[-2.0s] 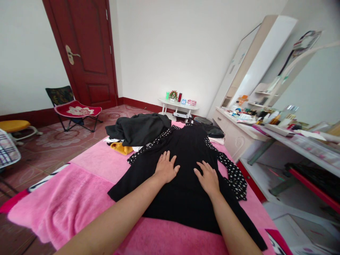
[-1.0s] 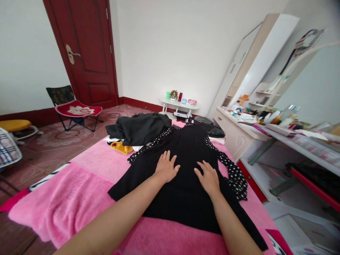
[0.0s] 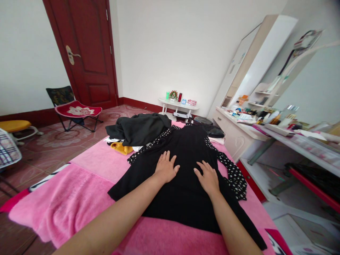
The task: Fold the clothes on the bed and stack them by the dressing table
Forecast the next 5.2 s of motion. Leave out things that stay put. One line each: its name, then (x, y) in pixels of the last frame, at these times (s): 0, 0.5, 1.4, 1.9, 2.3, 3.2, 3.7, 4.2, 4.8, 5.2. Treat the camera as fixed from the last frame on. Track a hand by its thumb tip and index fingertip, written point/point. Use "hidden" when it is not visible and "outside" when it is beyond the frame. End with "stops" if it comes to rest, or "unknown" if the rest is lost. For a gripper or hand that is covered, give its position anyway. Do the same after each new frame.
black dress with polka-dot sleeves: (186, 170) (186, 170) (184, 169) (185, 169) (179, 167) (184, 168) (184, 168) (184, 168) (183, 162) (184, 162)

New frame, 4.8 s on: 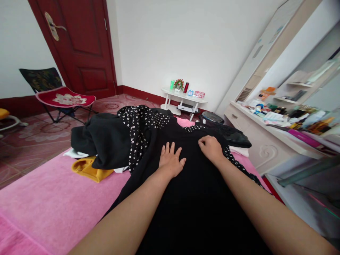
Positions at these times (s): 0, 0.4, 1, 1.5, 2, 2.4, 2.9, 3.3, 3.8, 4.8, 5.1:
black dress with polka-dot sleeves: (191, 181) (192, 179) (185, 187) (185, 187) (185, 187) (178, 188) (187, 198) (184, 202) (179, 203) (200, 206) (200, 194)
left hand: (186, 158)/(181, 148) (186, 158)/(180, 147) (185, 158)/(180, 146) (187, 162)/(180, 150) (168, 233)/(171, 212) (139, 129)/(131, 118) (218, 109)/(217, 97) (158, 208)/(169, 190) (108, 251)/(102, 240) (201, 193)/(208, 186) (191, 181)/(190, 168)
right hand: (201, 142)/(199, 143) (182, 133)/(184, 129) (180, 143)/(181, 136) (191, 186)/(195, 171) (198, 190)/(198, 178) (205, 193)/(198, 186) (201, 201)/(195, 205) (202, 199)/(194, 194) (193, 171)/(195, 162) (205, 174)/(207, 163) (206, 173)/(206, 166)

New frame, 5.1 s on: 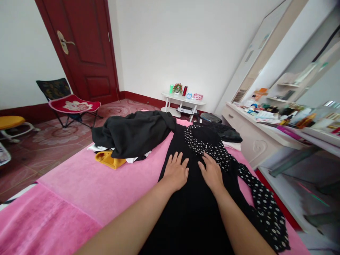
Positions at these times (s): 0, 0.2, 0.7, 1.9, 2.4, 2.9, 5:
black dress with polka-dot sleeves: (197, 181) (197, 181) (198, 175) (197, 184) (206, 195) (212, 197) (208, 187)
left hand: (188, 168)/(188, 158) (189, 168)/(188, 158) (189, 167)/(188, 157) (180, 164)/(187, 164) (191, 213)/(191, 201) (189, 211)/(190, 213) (190, 172)/(188, 160)
right hand: (201, 162)/(201, 158) (206, 151)/(203, 149) (199, 139)/(202, 137) (186, 159)/(184, 151) (195, 166)/(193, 154) (199, 168)/(196, 154) (259, 133)/(269, 128)

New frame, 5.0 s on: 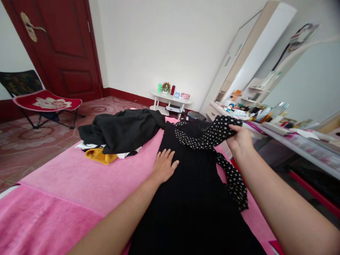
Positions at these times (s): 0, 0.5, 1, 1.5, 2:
black dress with polka-dot sleeves: (192, 171) (189, 173) (185, 173) (187, 171) (186, 176)
left hand: (178, 161)/(176, 151) (156, 147)/(161, 143) (168, 154)/(170, 150) (170, 160)/(175, 158) (170, 160)/(174, 158)
right hand: (229, 126)/(235, 122) (185, 180)/(180, 176) (187, 156)/(186, 152) (189, 146)/(188, 146) (187, 166)/(181, 155)

